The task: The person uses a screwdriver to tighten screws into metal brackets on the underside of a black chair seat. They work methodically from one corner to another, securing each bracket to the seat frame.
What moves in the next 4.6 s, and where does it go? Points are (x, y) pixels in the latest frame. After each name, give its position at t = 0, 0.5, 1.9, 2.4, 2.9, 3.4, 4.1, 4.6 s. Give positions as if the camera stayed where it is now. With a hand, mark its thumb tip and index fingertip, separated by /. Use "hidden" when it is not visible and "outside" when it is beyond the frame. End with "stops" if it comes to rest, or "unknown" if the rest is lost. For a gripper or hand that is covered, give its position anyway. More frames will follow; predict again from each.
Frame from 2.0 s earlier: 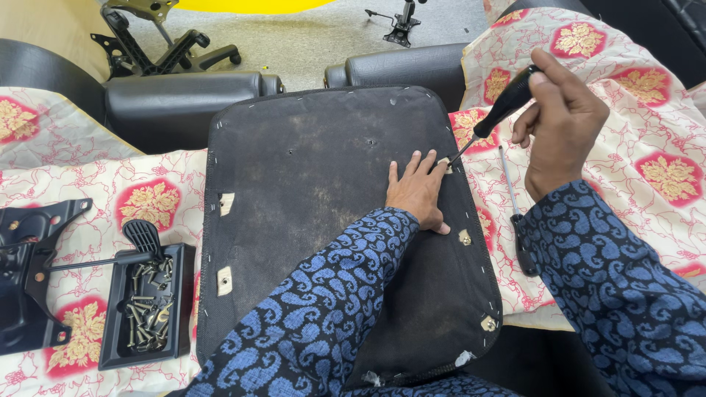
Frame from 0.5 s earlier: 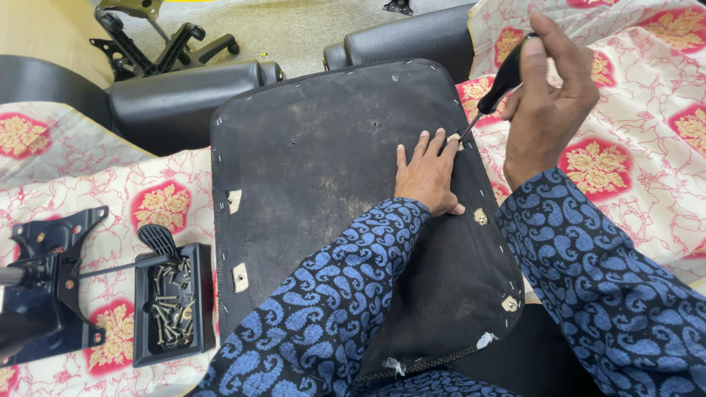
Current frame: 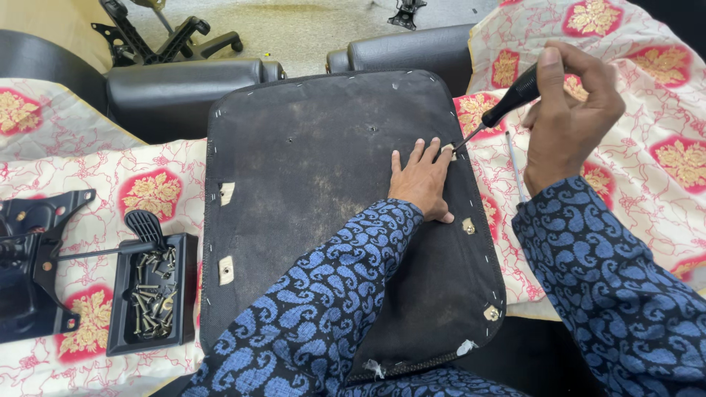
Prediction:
right hand: (552, 54)/(546, 45) (542, 52)/(548, 37) (535, 55)/(538, 42) (542, 60)/(541, 41) (535, 57)/(533, 40) (536, 52)/(532, 34) (553, 62)/(535, 42) (550, 53)/(544, 36)

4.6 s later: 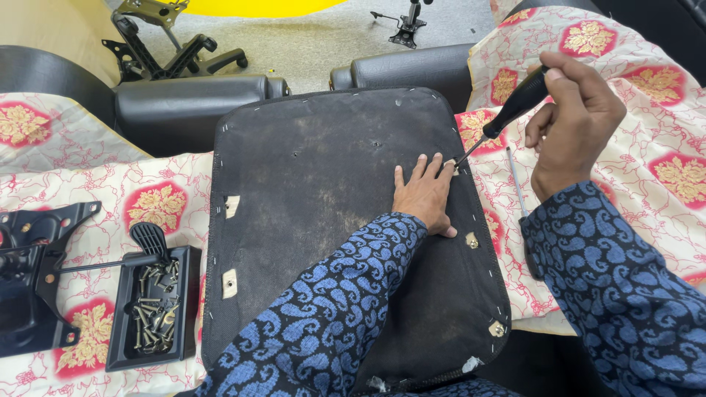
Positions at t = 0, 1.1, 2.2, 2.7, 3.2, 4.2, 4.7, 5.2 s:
right hand: (549, 70)/(543, 55) (541, 79)/(543, 68) (546, 74)/(543, 55) (539, 74)/(541, 54) (544, 76)/(546, 50) (562, 81)/(559, 59) (555, 79)/(544, 54) (564, 80)/(553, 58)

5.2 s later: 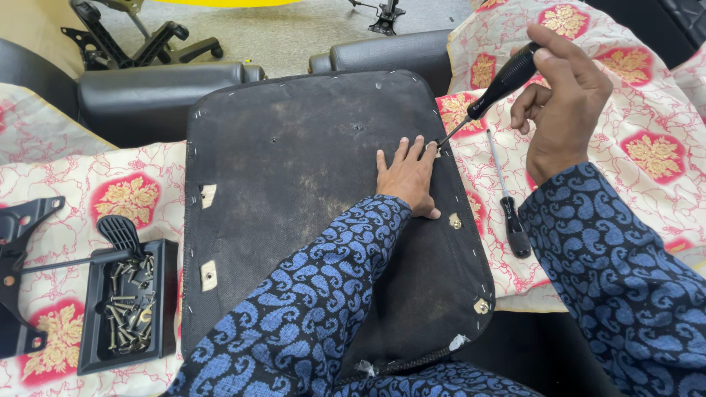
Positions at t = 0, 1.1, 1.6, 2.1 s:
right hand: (540, 57)/(530, 34) (523, 48)/(523, 32) (537, 44)/(531, 34) (534, 61)/(527, 43)

